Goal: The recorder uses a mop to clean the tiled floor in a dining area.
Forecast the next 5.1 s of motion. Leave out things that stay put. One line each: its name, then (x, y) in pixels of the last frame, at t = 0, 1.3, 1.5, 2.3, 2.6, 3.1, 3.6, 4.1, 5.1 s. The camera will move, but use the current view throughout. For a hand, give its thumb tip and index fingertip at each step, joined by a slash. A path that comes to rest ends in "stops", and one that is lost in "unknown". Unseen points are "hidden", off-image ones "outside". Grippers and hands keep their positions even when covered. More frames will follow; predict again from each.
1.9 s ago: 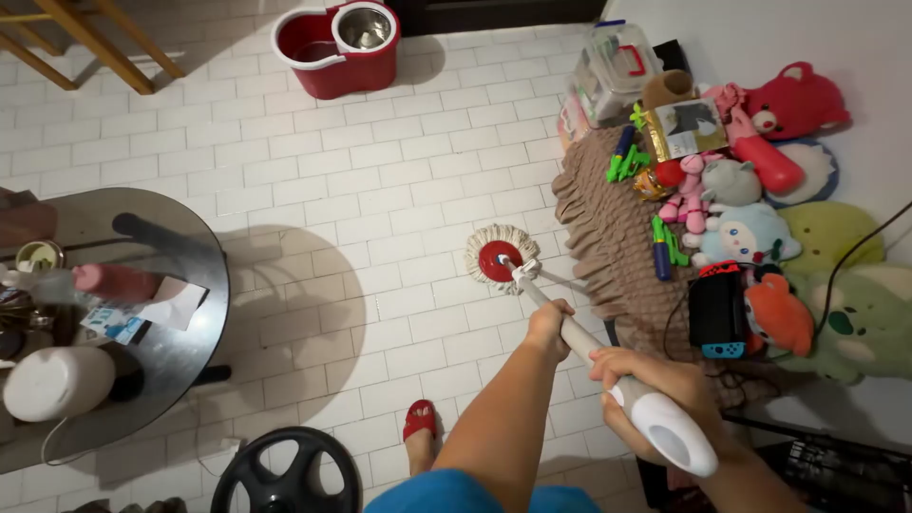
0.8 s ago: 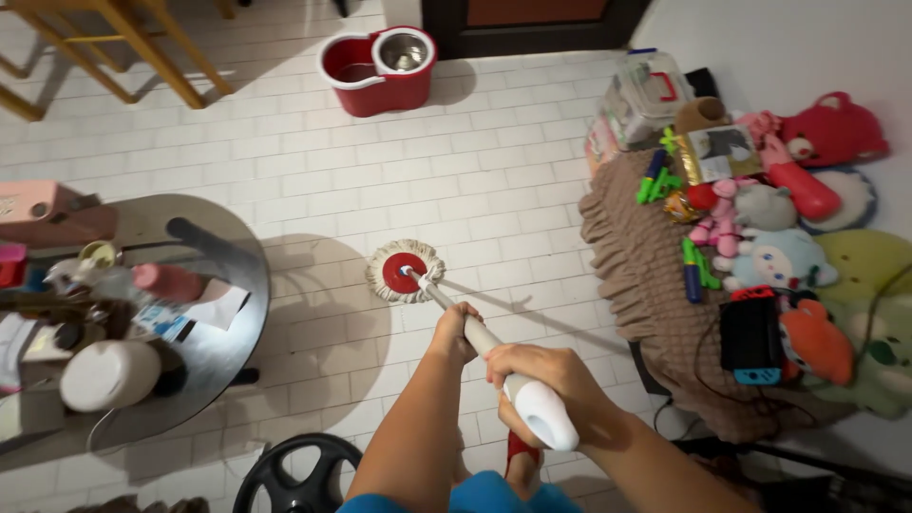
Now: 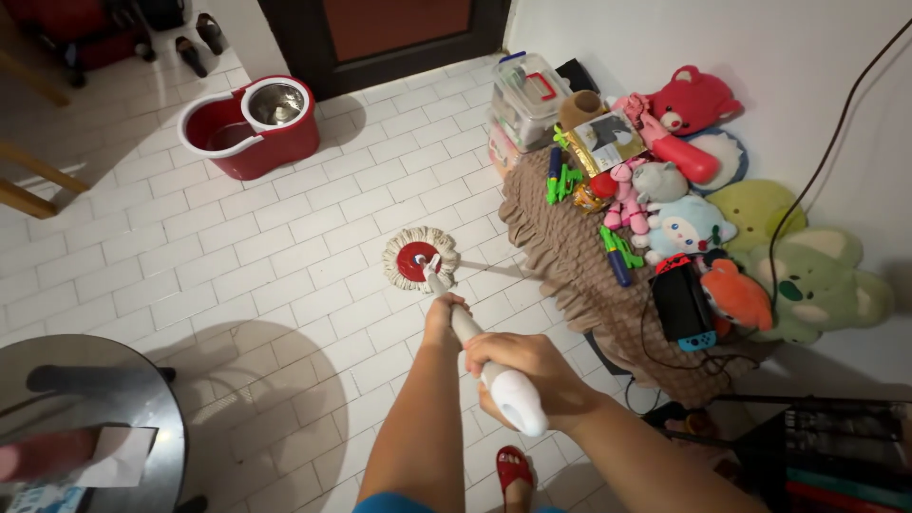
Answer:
spin mop with red head and white handle: (437, 285) (285, 349) (323, 342) (361, 331) (365, 317) (370, 305) (352, 323) (362, 330) (372, 365)
left hand: (460, 297)/(460, 300) (352, 300)/(361, 297) (393, 289)/(399, 287) (386, 313)/(400, 309) (391, 305)/(402, 301) (401, 293)/(409, 294) (382, 295)/(393, 295) (400, 324)/(405, 325) (414, 358)/(419, 360)
right hand: (481, 390)/(472, 365) (271, 414)/(262, 403) (322, 393)/(315, 383) (383, 412)/(373, 400) (398, 389)/(392, 379) (416, 382)/(406, 373) (362, 411)/(358, 400) (409, 423)/(410, 424) (442, 484)/(431, 467)

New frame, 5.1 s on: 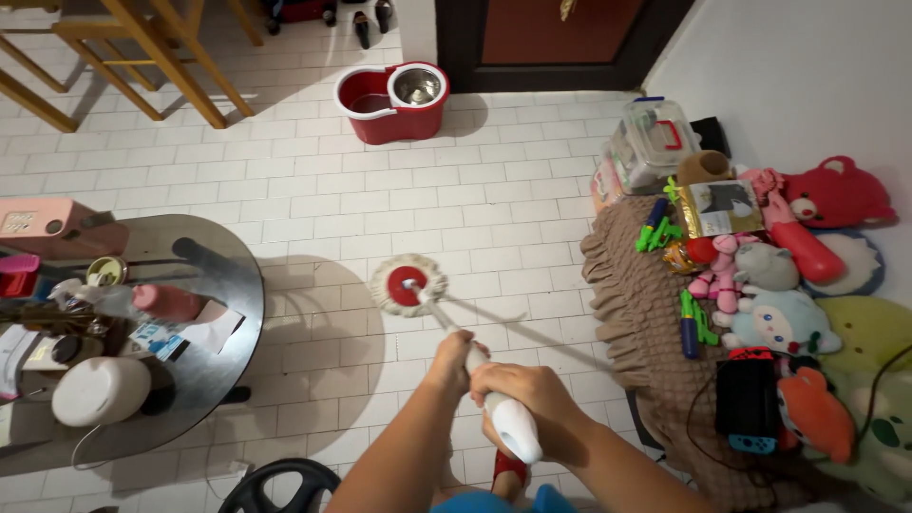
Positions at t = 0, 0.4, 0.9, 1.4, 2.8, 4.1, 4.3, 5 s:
spin mop with red head and white handle: (440, 316) (536, 309) (446, 304) (314, 295) (412, 251) (554, 307) (543, 309) (337, 327)
left hand: (469, 333)/(473, 337) (556, 328)/(556, 334) (467, 325)/(471, 330) (353, 315)/(359, 319) (432, 279)/(433, 284) (574, 328)/(575, 334) (559, 332)/(559, 339) (375, 339)/(378, 344)
right hand: (483, 421)/(479, 402) (555, 413)/(558, 393) (446, 403)/(447, 382) (343, 379)/(331, 363) (403, 331)/(397, 310) (583, 413)/(582, 395) (559, 420)/(562, 400) (328, 453)/(320, 431)

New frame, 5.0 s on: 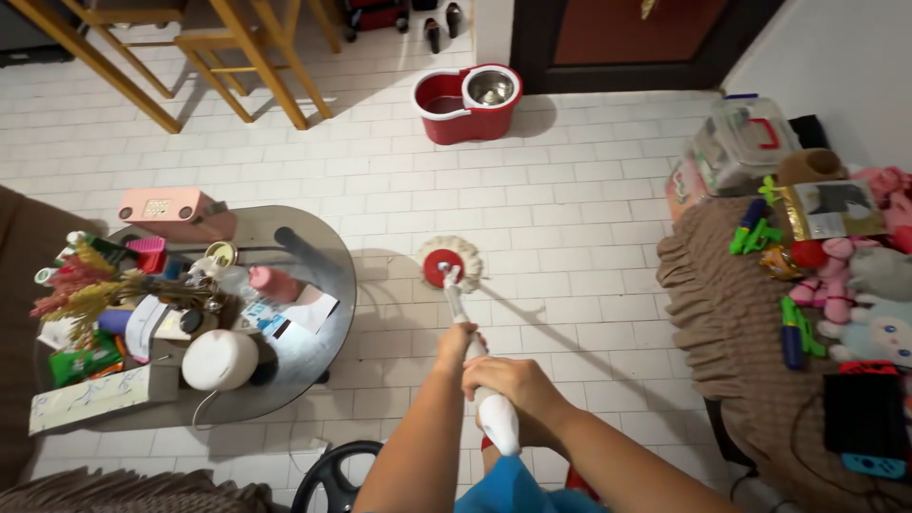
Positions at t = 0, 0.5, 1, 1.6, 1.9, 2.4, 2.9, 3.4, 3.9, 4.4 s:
spin mop with red head and white handle: (456, 306) (468, 330) (675, 386) (609, 368) (480, 338) (464, 296) (622, 259) (639, 223) (508, 181) (563, 180)
left hand: (474, 325)/(476, 330) (495, 345)/(496, 347) (683, 402)/(679, 404) (611, 389)/(612, 396) (501, 360)/(504, 367) (503, 326)/(490, 324) (646, 303)/(627, 298) (639, 251)/(638, 257) (500, 177)/(505, 180) (588, 189)/(591, 197)
right hand: (483, 418)/(478, 395) (536, 446)/(528, 427) outside outside/(633, 495) (489, 477)/(481, 450) (508, 346)/(500, 367) (666, 321)/(664, 332) (635, 255)/(639, 260) (499, 162)/(501, 164) (610, 175)/(609, 179)

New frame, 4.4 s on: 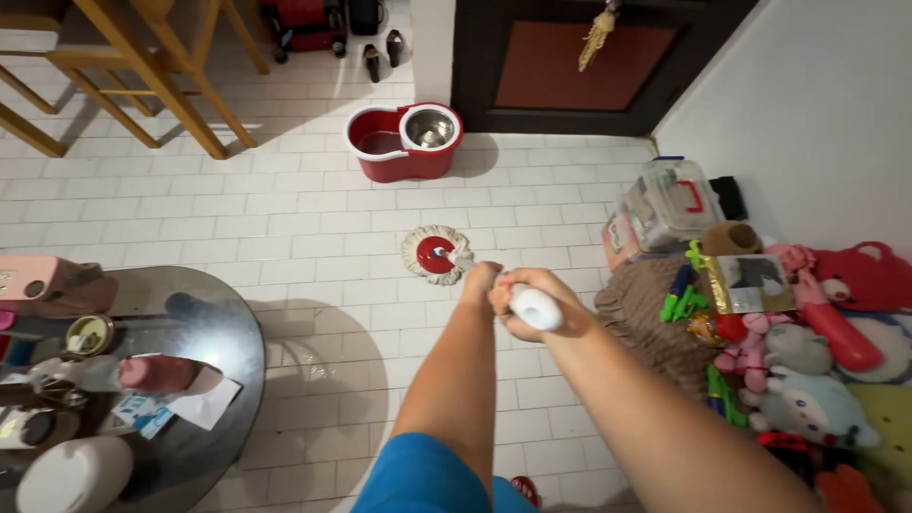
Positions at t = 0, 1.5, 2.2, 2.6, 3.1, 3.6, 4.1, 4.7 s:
spin mop with red head and white handle: (465, 264) (353, 307) (499, 287) (522, 290) (394, 299) (410, 294) (524, 284) (442, 287)
left hand: (498, 264)/(502, 271) (373, 305)/(387, 306) (533, 289)/(536, 297) (542, 299)/(546, 306) (417, 302)/(424, 307) (452, 290)/(455, 294) (556, 290)/(559, 294) (446, 259)/(454, 264)
right hand: (503, 279)/(503, 281) (343, 356)/(348, 362) (536, 319)/(531, 325) (536, 332)/(539, 334) (399, 353)/(404, 352) (445, 324)/(444, 329) (569, 321)/(565, 325) (414, 285)/(424, 283)

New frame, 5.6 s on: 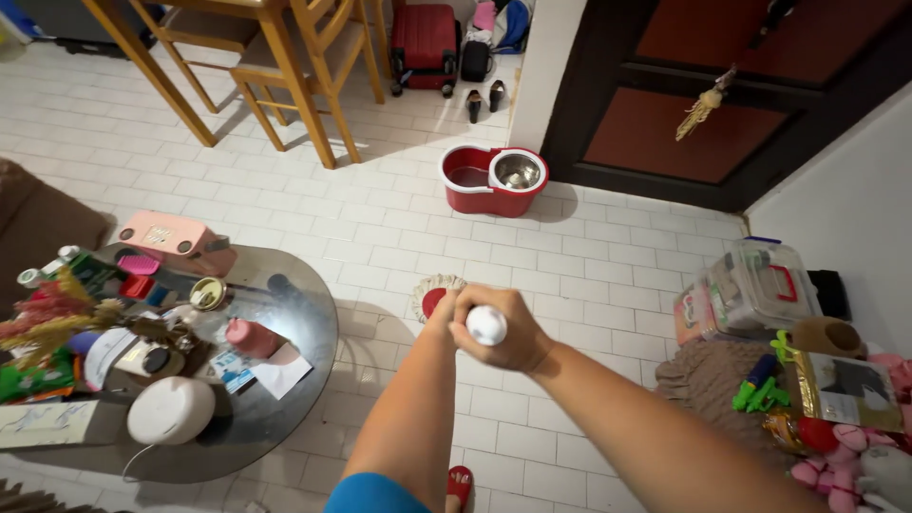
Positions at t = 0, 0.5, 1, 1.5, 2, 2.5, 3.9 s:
spin mop with red head and white handle: (446, 304) (562, 304) (566, 312) (455, 348) (433, 346) (518, 357) (467, 378)
left hand: (473, 280)/(483, 278) (601, 279)/(614, 283) (617, 317)/(618, 286) (509, 327)/(510, 308) (487, 329)/(493, 317) (566, 358)/(572, 345) (519, 382)/(523, 368)
right hand: (455, 327)/(463, 323) (654, 257)/(664, 258) (654, 280)/(656, 280) (516, 323)/(517, 322) (495, 313)/(498, 314) (594, 355)/(596, 356) (553, 412)/(549, 407)

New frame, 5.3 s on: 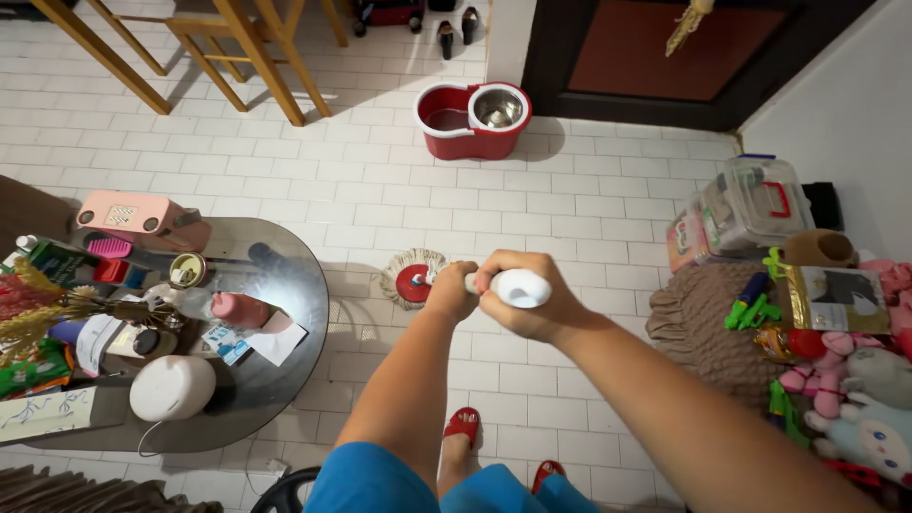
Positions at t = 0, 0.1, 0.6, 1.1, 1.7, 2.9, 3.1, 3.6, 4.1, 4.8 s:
spin mop with red head and white handle: (430, 279) (445, 281) (579, 296) (555, 292) (422, 302) (589, 313) (525, 309) (418, 301) (557, 316) (545, 318)
left hand: (480, 290)/(479, 273) (494, 291)/(495, 276) (618, 312)/(627, 300) (594, 315)/(605, 301) (472, 314)/(479, 301) (619, 345)/(632, 333) (561, 331)/(576, 319) (466, 321)/(474, 309) (594, 339)/(607, 333) (577, 351)/(592, 341)
right hand: (488, 295)/(487, 293) (507, 300)/(507, 294) (673, 321)/(673, 314) (635, 322)/(632, 314) (493, 333)/(488, 327) (679, 367)/(677, 355) (622, 345)/(618, 335) (496, 341)/(491, 335) (672, 372)/(668, 360) (644, 394)/(639, 378)

